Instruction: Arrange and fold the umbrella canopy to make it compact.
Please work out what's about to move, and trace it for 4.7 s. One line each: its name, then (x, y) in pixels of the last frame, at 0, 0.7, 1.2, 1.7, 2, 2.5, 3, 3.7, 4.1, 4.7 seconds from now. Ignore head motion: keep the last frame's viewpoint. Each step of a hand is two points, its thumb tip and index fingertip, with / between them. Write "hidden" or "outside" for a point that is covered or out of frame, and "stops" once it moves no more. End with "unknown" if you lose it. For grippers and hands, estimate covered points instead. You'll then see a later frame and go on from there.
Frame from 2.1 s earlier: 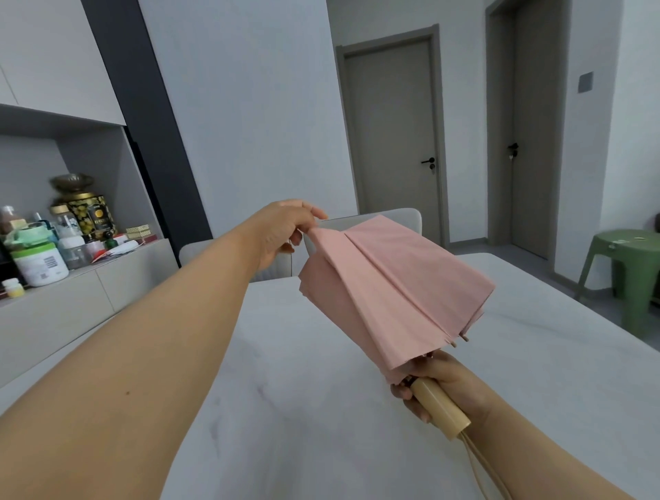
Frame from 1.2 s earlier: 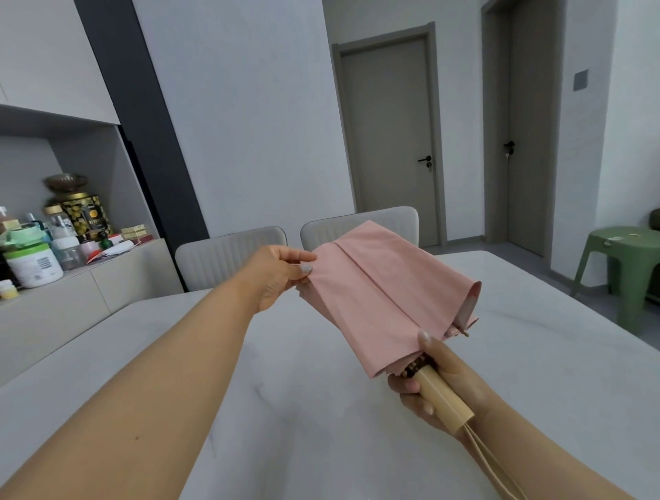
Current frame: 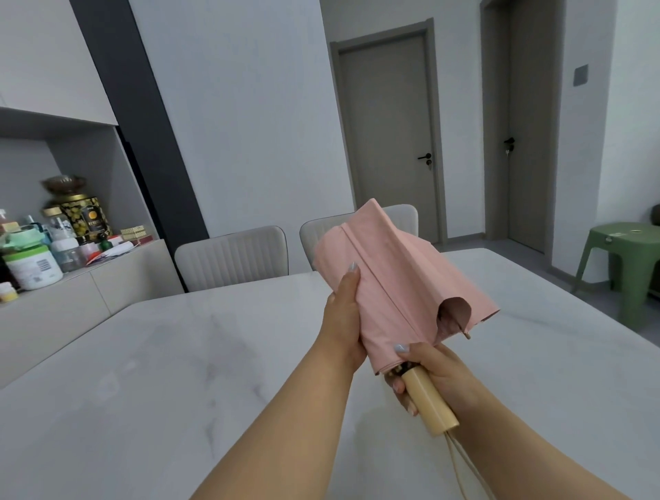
pink folding umbrella: (394, 295) (395, 299) (394, 301) (385, 308) (382, 308) (373, 314) (375, 317) (387, 311) stops
left hand: (360, 265)/(367, 282) (349, 268)/(371, 282) (328, 267)/(334, 278) (327, 196)/(331, 230) (324, 219)/(321, 225) (308, 231)/(316, 226) (327, 222)/(334, 234) (319, 270)/(315, 267) (315, 264)/(312, 251) (360, 284)/(334, 264)
right hand: (388, 352)/(396, 368) (391, 363)/(376, 357) (389, 368)/(387, 361) (384, 375)/(376, 365) (385, 388)/(377, 376) (379, 392)/(371, 378) (388, 385)/(368, 365) (411, 346)/(381, 345) (382, 363)/(378, 353) (384, 359)/(380, 361)

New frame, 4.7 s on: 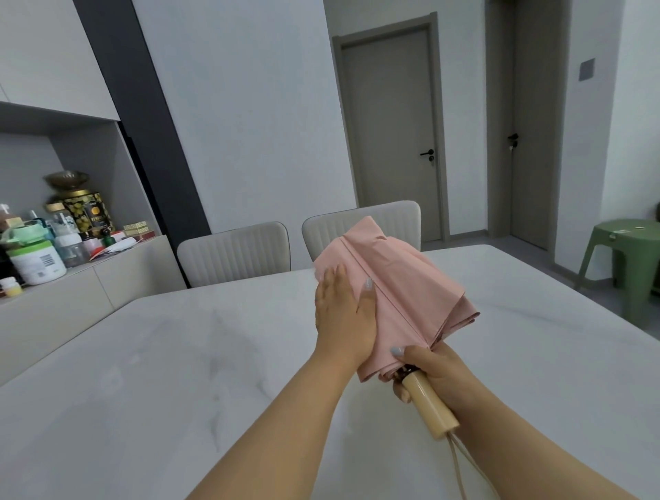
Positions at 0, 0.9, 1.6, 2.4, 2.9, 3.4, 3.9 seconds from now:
pink folding umbrella: (390, 305) (384, 307) (396, 302) (402, 301) (393, 304) (386, 307) (381, 310)
left hand: (364, 280)/(338, 259) (351, 280)/(341, 284) (385, 337)/(387, 327) (331, 257)/(324, 255) (346, 206)/(335, 231) (345, 216)/(332, 226) (336, 220)/(331, 227)
right hand: (388, 353)/(383, 356) (400, 347)/(366, 343) (404, 353)/(361, 355) (386, 360)/(391, 361) (382, 375)/(380, 356) (381, 386)/(377, 373) (381, 382)/(374, 353)

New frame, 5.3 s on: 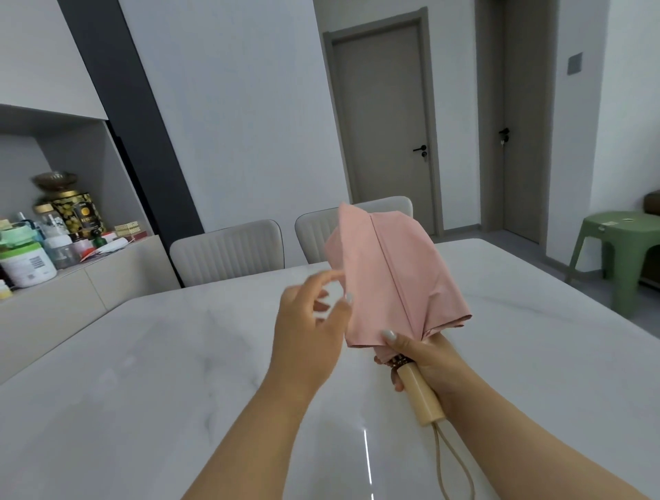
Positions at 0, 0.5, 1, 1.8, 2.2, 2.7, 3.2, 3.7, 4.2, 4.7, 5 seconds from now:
pink folding umbrella: (394, 293) (382, 300) (371, 303) (376, 304) (373, 307) (373, 310) (377, 305) (386, 307) (379, 306) (380, 296) (374, 294)
left hand: (345, 294)/(347, 272) (331, 217)/(326, 224) (300, 207)/(292, 222) (297, 256)/(292, 242) (339, 284)/(317, 262) (338, 292)/(317, 269) (363, 325)/(375, 320) (332, 273)/(307, 260) (345, 212)/(336, 234) (338, 195)/(327, 207) (329, 192)/(326, 190)
right hand: (378, 339)/(383, 334) (366, 356)/(369, 345) (364, 367)/(368, 341) (366, 366)/(368, 347) (366, 367)/(367, 350) (365, 371)/(356, 328) (375, 359)/(359, 322) (380, 361)/(380, 324) (379, 367)/(375, 335) stops

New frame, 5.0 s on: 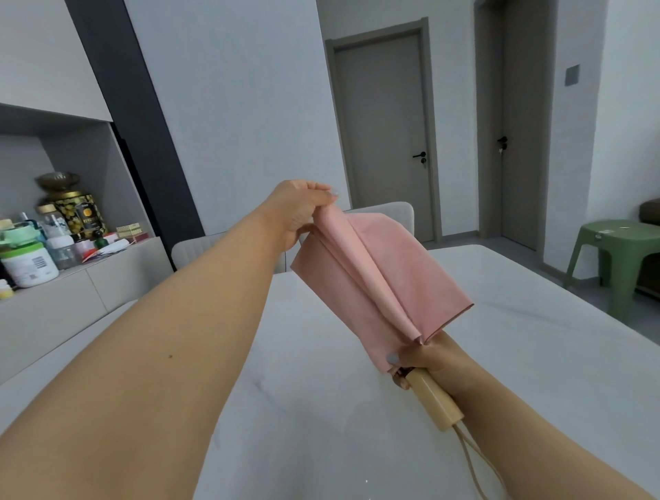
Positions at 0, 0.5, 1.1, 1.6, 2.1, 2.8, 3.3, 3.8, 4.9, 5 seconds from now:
pink folding umbrella: (382, 297) (387, 320) (429, 356) (432, 360) (420, 328) (408, 332) (401, 313) (371, 313) (386, 314) (391, 311)
left hand: (338, 197)/(335, 195) (328, 200)/(327, 208) (448, 354)/(413, 375) (435, 344)/(403, 376) (351, 271)/(346, 286) (339, 288)/(359, 295) (334, 258)/(336, 236) (331, 274)/(317, 272) (373, 362)/(366, 331) (343, 327)/(330, 301)
right hand: (389, 364)/(382, 341) (391, 384)/(375, 344) (391, 410)/(391, 383) (396, 417)/(388, 374) (405, 401)/(408, 348) (394, 394)/(387, 365) (379, 368)/(381, 344) (369, 362)/(366, 347) (389, 374)/(376, 352) (389, 375)/(384, 347)

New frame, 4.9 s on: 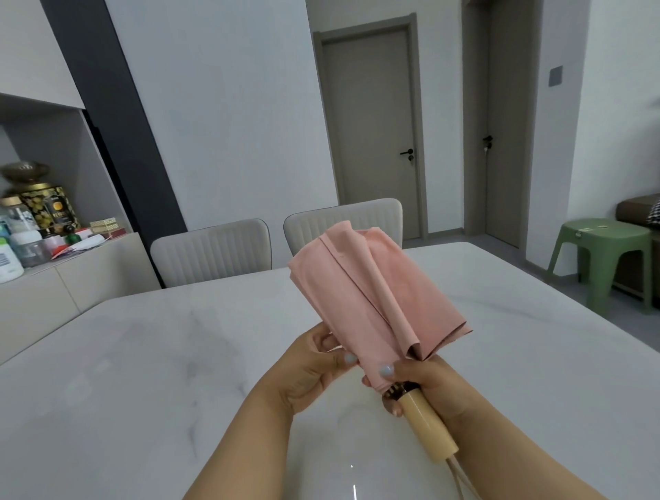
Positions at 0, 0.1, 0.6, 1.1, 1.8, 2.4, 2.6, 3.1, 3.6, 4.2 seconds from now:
left hand: (363, 366)/(356, 332) (331, 329)/(318, 302) (334, 208)/(322, 237) (339, 226)/(328, 231) (324, 228)/(318, 232) (332, 226)/(326, 224) (322, 213)/(336, 219) (338, 227)/(324, 224) (321, 220)/(314, 223) (296, 248)/(304, 235)
right hand: (381, 380)/(367, 355) (381, 381)/(375, 350) (378, 390)/(373, 347) (379, 398)/(373, 376) (379, 398)/(372, 350) (381, 405)/(377, 390) (388, 391)/(381, 375) (379, 398)/(374, 367) (383, 398)/(380, 359) (384, 399)/(366, 355)

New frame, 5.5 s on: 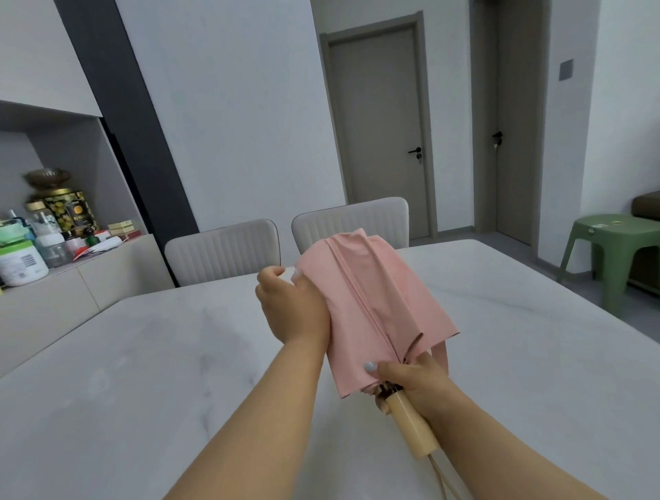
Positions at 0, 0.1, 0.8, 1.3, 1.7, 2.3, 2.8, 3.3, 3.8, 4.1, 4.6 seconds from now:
pink folding umbrella: (375, 320) (375, 320) (369, 329) (374, 319) (372, 323) (383, 317) (366, 326) (369, 322) (363, 327) stops
left hand: (289, 274)/(282, 274) (299, 283)/(299, 269) (323, 290)/(339, 308) (366, 335)/(364, 327) (376, 363)/(369, 335) (338, 313)/(311, 296) (331, 213)/(324, 251) (323, 208)/(330, 241) (320, 235)/(309, 242) (322, 236)/(316, 241) (313, 232)/(308, 229)
right hand: (360, 372)/(364, 357) (359, 372)/(363, 359) (367, 385)/(357, 372) (383, 373)/(365, 359) (378, 376)/(357, 344) (384, 376)/(387, 342) (370, 392)/(360, 357) (379, 392)/(370, 365) (372, 400)/(362, 354) (379, 392)/(366, 355) (376, 398)/(364, 359)

